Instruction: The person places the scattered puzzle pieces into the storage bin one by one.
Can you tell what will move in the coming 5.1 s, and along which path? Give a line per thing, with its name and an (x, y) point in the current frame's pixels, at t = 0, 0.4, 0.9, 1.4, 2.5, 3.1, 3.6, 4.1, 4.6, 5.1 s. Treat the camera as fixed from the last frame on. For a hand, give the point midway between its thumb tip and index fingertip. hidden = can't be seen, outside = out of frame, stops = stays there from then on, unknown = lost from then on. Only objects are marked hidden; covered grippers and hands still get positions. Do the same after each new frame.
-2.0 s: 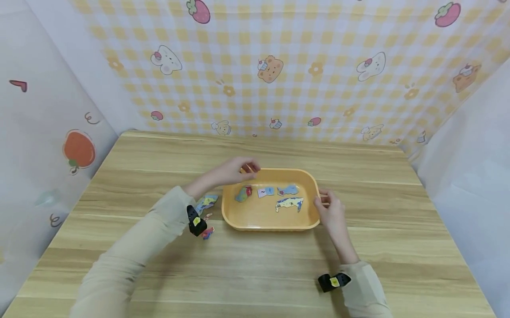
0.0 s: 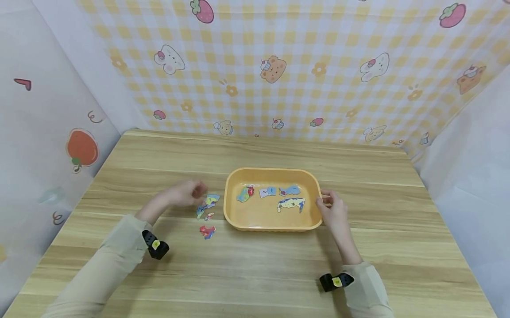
blue and green puzzle piece: (208, 205) (209, 204) (209, 204) (210, 204) (207, 186) (213, 175) (228, 171) (243, 175) (260, 187) (261, 199)
left hand: (201, 198) (201, 204) (200, 207) (199, 209) (196, 189) (201, 178) (217, 171) (233, 174) (247, 184) (253, 197)

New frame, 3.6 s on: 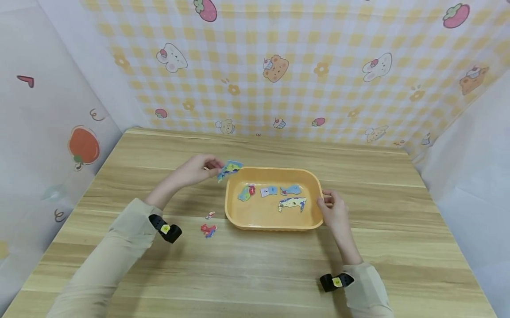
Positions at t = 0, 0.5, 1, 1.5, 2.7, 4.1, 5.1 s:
blue and green puzzle piece: (229, 170) (245, 174) (261, 186) (262, 198) (264, 205) stops
left hand: (218, 169) (235, 173) (249, 183) (255, 196) (255, 198) (206, 210) (205, 212)

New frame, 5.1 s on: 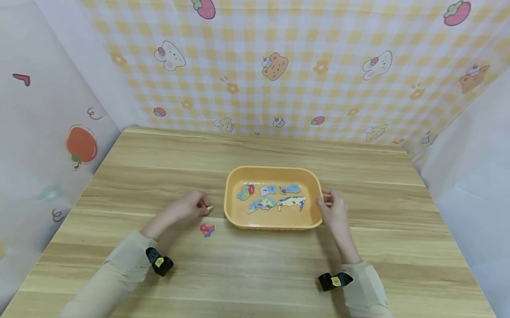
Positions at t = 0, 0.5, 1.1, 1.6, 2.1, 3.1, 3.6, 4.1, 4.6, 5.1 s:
tiny pink and orange puzzle piece: (210, 208) (209, 197) (222, 185) (242, 187) (241, 205) stops
red and blue puzzle piece: (207, 230) (207, 230) (207, 230) (207, 230) (207, 230) (207, 230) (207, 230) (207, 230) (207, 229) (205, 215)
left hand: (204, 211) (206, 200) (219, 187) (237, 190) (240, 203) (237, 186) (208, 207) (201, 231) (200, 233) (199, 222)

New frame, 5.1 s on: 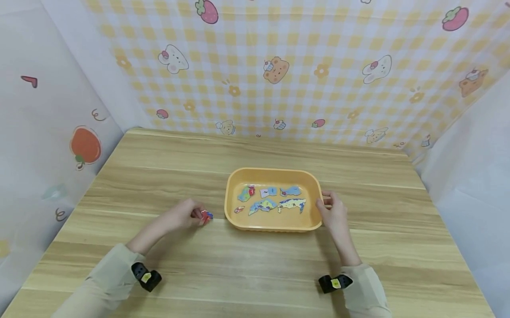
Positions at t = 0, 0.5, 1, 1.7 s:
red and blue puzzle piece: (206, 216) (211, 201) (229, 195) hidden
left hand: (200, 222) (206, 207) (224, 199) unknown

